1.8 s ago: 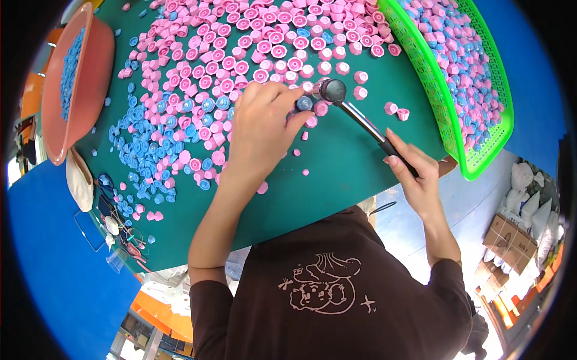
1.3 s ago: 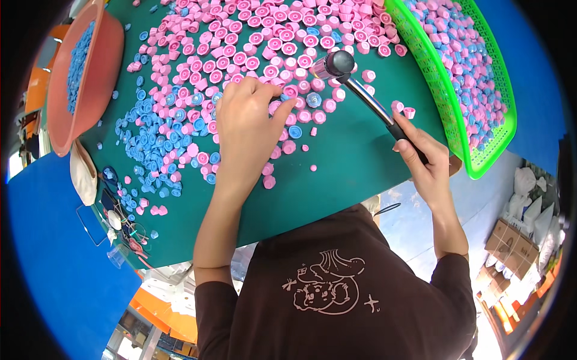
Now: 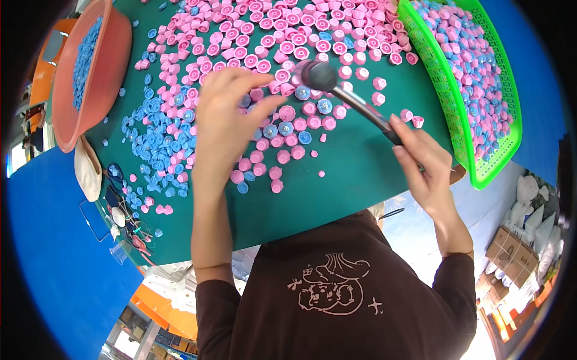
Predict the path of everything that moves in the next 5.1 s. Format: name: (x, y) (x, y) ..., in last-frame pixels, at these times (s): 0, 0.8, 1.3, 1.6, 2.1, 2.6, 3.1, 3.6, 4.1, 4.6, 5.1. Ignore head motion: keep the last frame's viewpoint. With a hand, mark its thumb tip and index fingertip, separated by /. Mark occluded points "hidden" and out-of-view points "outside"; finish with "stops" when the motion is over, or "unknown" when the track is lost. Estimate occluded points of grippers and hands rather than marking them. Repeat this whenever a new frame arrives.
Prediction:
mallet with black grip: (362, 108) (375, 94) (356, 101) (365, 95) (355, 99) (353, 100) (350, 100) (331, 94) (347, 81) (337, 93) (330, 96)
small blue plastic cap: hidden hidden (281, 101) (274, 83) stops
left hand: (273, 103)/(264, 82) (173, 145)/(165, 137) (276, 108)/(272, 92) (273, 92)/(268, 77) (276, 92)/(271, 78) (279, 91)/(270, 78) (279, 93)/(273, 81) (166, 123)/(158, 118) (170, 144)/(163, 138) (171, 137)/(163, 133) (170, 144)/(160, 137)
right hand: (394, 147)/(389, 116) (397, 134)/(393, 106) (386, 139)/(383, 110) (392, 135)/(389, 107) (384, 136)/(379, 109) (382, 136)/(378, 107) (380, 135)/(375, 107) (375, 128)/(363, 100) (381, 119)/(375, 89) (373, 129)/(365, 99) (371, 129)/(361, 98)

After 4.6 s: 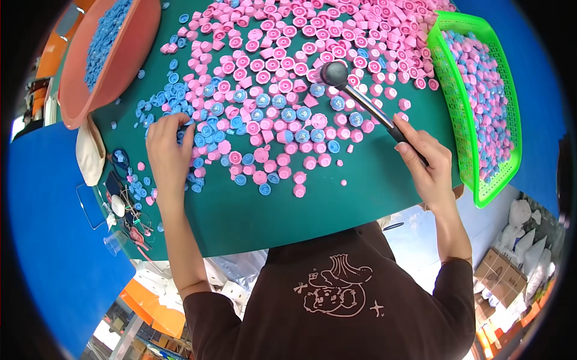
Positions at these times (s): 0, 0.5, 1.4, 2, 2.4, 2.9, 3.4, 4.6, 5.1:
mallet with black grip: (370, 108) (362, 110) (346, 98) (357, 82) (361, 85) (364, 90) (375, 89) (356, 99) (380, 85)
small blue plastic cap: hidden (186, 131) (285, 86) stops
small blue plastic cap: hidden hidden hidden hidden hidden (197, 114) (313, 77) hidden (315, 77)
left hand: (192, 126)/(184, 121) (189, 133)/(179, 124) (272, 88)/(260, 76) (176, 133)/(171, 130) (196, 152)/(187, 146) (204, 126)/(193, 113) (311, 84)/(316, 71) (152, 170)/(147, 166) (174, 160)/(169, 156)
right hand: (398, 146)/(395, 117) (396, 145)/(391, 116) (382, 135)/(374, 104) (386, 121)/(383, 90) unknown

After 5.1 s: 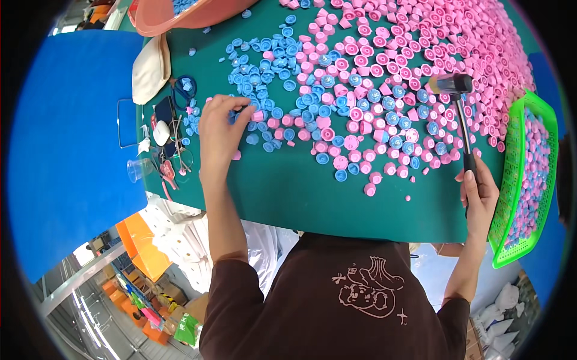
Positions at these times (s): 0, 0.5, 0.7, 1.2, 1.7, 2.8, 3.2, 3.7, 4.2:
mallet with black grip: (463, 128) (455, 126) (456, 128) (492, 133) (479, 123) (436, 104) (410, 97) (387, 88) (422, 84)
left hand: (252, 109)/(248, 103) (256, 89)/(242, 75) (293, 115)/(278, 79) (252, 114)/(246, 106) (269, 87)/(267, 79) (336, 72)/(335, 59) (339, 75)/(334, 59) (240, 75)/(234, 65) (237, 110)/(234, 100)
right hand: (467, 172)/(469, 151) (461, 174)/(464, 152) (461, 173)/(464, 152) (471, 171)/(471, 145) (473, 171)/(472, 149) (450, 154)/(456, 125) (435, 146)/(437, 114) (422, 134)/(415, 98) (439, 135)/(439, 107)

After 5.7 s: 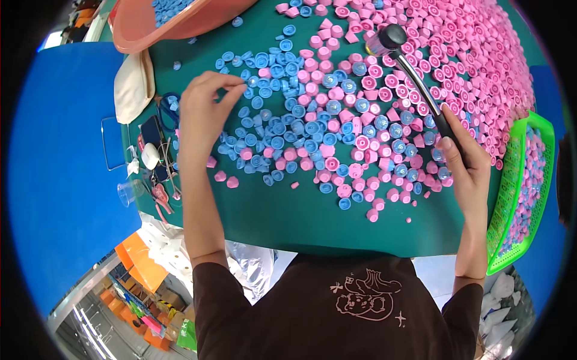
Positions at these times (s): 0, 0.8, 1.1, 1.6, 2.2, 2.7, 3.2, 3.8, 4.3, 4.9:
mallet with black grip: (418, 85) (437, 102) (428, 103) (454, 103) (426, 102) (408, 99) (435, 99) (442, 109) (435, 112) (456, 98)
small blue plastic cap: hidden hidden hidden (248, 81) (368, 72) (362, 71) (356, 70) hidden hidden hidden
small blue plastic cap: hidden hidden hidden hidden hidden hidden (228, 79) (386, 84) (388, 81) (390, 81)
left hand: (239, 87)/(235, 80) (250, 86)/(243, 76) (243, 91)/(236, 80) (253, 88)/(242, 78) (367, 80)/(364, 66) (238, 57)/(231, 48) (227, 87)/(218, 77) (377, 95)/(380, 79) (380, 89)/(380, 69) (216, 67)/(211, 61)
right hand: (442, 142)/(443, 109) (452, 152)/(456, 123) (449, 152)/(451, 124) (454, 162)/(462, 130) (449, 159)/(455, 127) (444, 155)/(444, 123) (452, 158)/(456, 128) (455, 160)/(462, 132) (455, 168)/(462, 136) (469, 159)/(475, 130)

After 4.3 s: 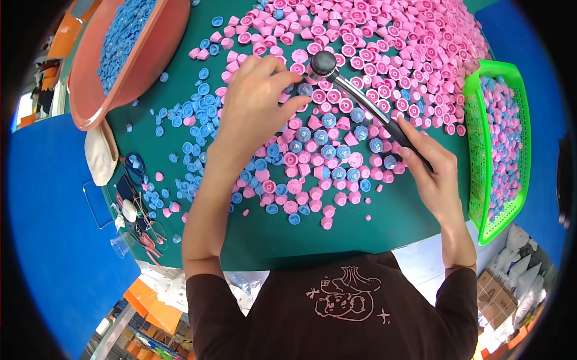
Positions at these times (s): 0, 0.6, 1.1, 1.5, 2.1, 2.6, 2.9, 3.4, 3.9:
mallet with black grip: (365, 103) (387, 79) (372, 83) (367, 88) (340, 86) (365, 79) (364, 83) (366, 83) (353, 75)
small blue plastic cap: hidden hidden (172, 101) (297, 69) stops
small blue plastic cap: hidden hidden hidden hidden hidden hidden (184, 109) (179, 101) (278, 63)
left hand: (301, 99)/(295, 80) (159, 121)/(154, 117) (185, 109)/(176, 98) (297, 78)/(294, 60) (188, 83)/(181, 73) (199, 118)/(193, 108) (182, 114)/(177, 110) (187, 106)/(178, 98) (278, 70)/(275, 56)
right hand: (404, 153)/(401, 118) (418, 139)/(418, 106) (407, 142)/(405, 109) (402, 139)/(400, 106) (387, 132)/(376, 98) (401, 130)/(399, 99) (399, 134)/(397, 103) (401, 133)/(400, 100) (394, 124)/(389, 91)

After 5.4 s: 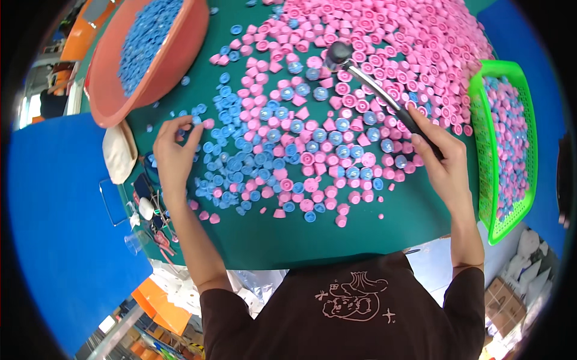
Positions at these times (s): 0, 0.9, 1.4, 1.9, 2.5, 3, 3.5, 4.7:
mallet with black grip: (379, 92) (366, 112) (393, 115) (373, 109) (384, 112) (404, 109) (402, 110) (391, 103)
small blue plastic cap: hidden (300, 104) (330, 96) (329, 98) (329, 98) (329, 98) hidden hidden
small blue plastic cap: hidden hidden hidden hidden (222, 159) (230, 134) (343, 88) (345, 86)
left hand: (201, 128)/(193, 119) (298, 116)/(294, 101) (326, 107)/(323, 92) (216, 132)/(208, 121) (227, 160)/(223, 150) (233, 139)/(226, 129) (339, 94)/(333, 81) (299, 90)/(299, 76)
right hand: (415, 138)/(410, 107) (408, 153)/(401, 123) (423, 159)/(422, 129) (416, 158)/(411, 128) (417, 159)/(416, 130) (429, 157)/(431, 127) (428, 157)/(430, 127) (423, 155)/(422, 123)

